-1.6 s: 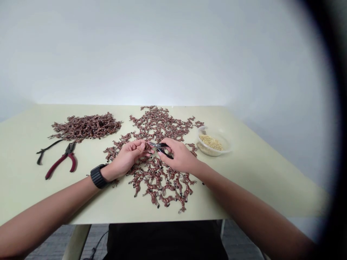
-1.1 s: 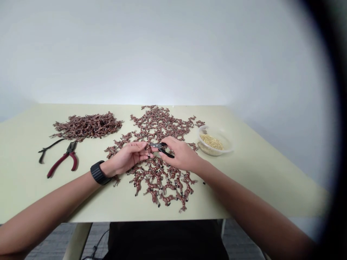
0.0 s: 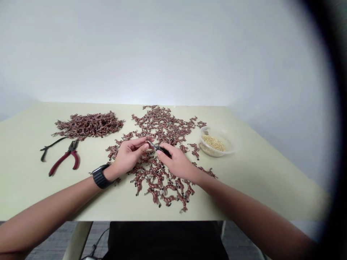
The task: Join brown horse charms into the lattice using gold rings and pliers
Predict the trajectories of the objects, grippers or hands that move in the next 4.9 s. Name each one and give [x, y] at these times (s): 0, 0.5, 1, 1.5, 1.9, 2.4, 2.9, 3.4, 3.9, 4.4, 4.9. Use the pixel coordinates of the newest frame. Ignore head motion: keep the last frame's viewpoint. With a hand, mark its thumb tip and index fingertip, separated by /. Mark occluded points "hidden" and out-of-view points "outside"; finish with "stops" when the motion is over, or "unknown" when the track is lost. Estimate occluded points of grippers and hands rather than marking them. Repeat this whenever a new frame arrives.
black-handled pliers: [160, 149] [161, 149] [165, 140] [167, 143] [164, 142] [167, 143] [162, 147] [159, 147] [159, 147] [157, 146] [160, 147]
left hand: [151, 147]/[153, 139] [147, 145]/[148, 131] [147, 142]/[150, 137] [150, 153]/[149, 152] [148, 142]/[145, 145] [153, 153]/[153, 148] [151, 148]/[150, 144] [152, 149]/[151, 146] [153, 149]/[151, 148] [149, 147]/[149, 141] [149, 147]/[149, 140]
right hand: [157, 152]/[159, 157] [162, 145]/[160, 157] [165, 143]/[167, 148] [163, 145]/[164, 149] [164, 144]/[164, 148] [169, 140]/[164, 148] [160, 150]/[162, 154] [158, 154]/[159, 151] [159, 153]/[159, 152] [158, 150]/[158, 156] unknown

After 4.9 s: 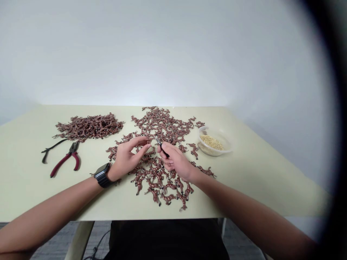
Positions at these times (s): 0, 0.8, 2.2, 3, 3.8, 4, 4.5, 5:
black-handled pliers: [161, 147] [167, 148] [184, 143] stops
left hand: [149, 147]/[149, 140] [125, 129]/[126, 123] [138, 141]/[140, 136] [157, 139]/[165, 134] [161, 143]/[168, 141] [159, 148]/[162, 147] [158, 144]/[163, 144] [151, 147]/[156, 143]

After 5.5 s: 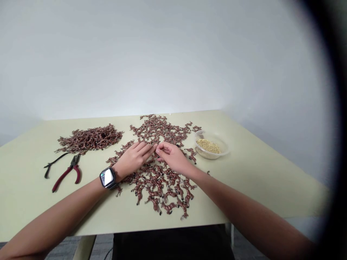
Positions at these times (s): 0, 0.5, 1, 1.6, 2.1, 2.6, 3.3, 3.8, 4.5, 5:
brown horse charm: hidden [153, 150] [152, 149] [154, 151] [153, 151] [154, 152] [151, 155] [151, 157] [152, 154] [152, 153]
left hand: [148, 154]/[157, 149] [154, 152]/[157, 153] [152, 147]/[153, 152] [154, 152]/[157, 156] [153, 149]/[156, 156] [155, 151]/[156, 158] [152, 160]/[150, 159] [152, 161]/[150, 160] [154, 157]/[152, 159] [154, 153]/[152, 158]

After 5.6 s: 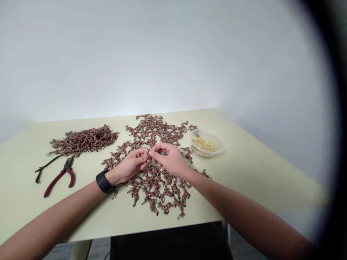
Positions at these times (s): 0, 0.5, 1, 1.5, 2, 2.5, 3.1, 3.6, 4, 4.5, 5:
left hand: [149, 154]/[148, 160] [150, 153]/[147, 158] [150, 154]/[149, 160] [150, 157]/[149, 164] [149, 157]/[148, 162] [149, 156]/[148, 162] [150, 159]/[148, 164] [150, 155]/[153, 158] [153, 159]/[155, 148] [152, 157]/[153, 153] [152, 157]/[153, 154]
right hand: [150, 153]/[151, 155] [151, 153]/[151, 155] [150, 155]/[152, 158] [150, 156]/[152, 156] [153, 155]/[149, 157] [150, 155]/[151, 157] [150, 157]/[151, 150] [153, 151]/[153, 150] [154, 150]/[155, 154] [194, 131]/[194, 135] [201, 141]/[198, 142]

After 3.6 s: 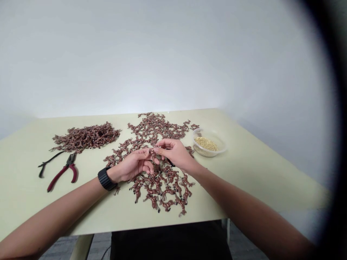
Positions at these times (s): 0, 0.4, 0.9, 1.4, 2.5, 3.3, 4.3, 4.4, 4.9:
left hand: [152, 153]/[155, 156] [155, 157]/[157, 146] [154, 155]/[155, 151] [154, 155]/[155, 152] [154, 151]/[159, 152] [158, 155]/[162, 152] [157, 158]/[158, 154] [157, 158]/[159, 151] [158, 159]/[158, 150]
right hand: [155, 149]/[155, 148] [156, 148]/[157, 152] [196, 130]/[196, 134] [203, 140]/[200, 142] [160, 147]/[158, 147] [160, 151]/[159, 153] [158, 150]/[157, 153] [159, 151]/[158, 153] [158, 151]/[160, 154]

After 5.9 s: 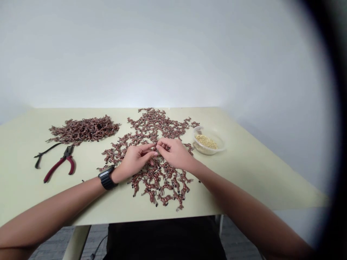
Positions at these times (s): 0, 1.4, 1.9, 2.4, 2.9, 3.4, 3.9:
left hand: [157, 154]/[159, 147] [157, 154]/[159, 148] [158, 152]/[161, 148] [156, 155]/[157, 145] [158, 150]/[160, 145] [155, 153]/[157, 145] [153, 145]/[151, 148]
right hand: [159, 147]/[160, 152] [158, 147]/[159, 154] [159, 148]/[162, 154] [157, 146]/[161, 153] [159, 147]/[161, 153] [158, 144]/[159, 152] [166, 154]/[175, 159]

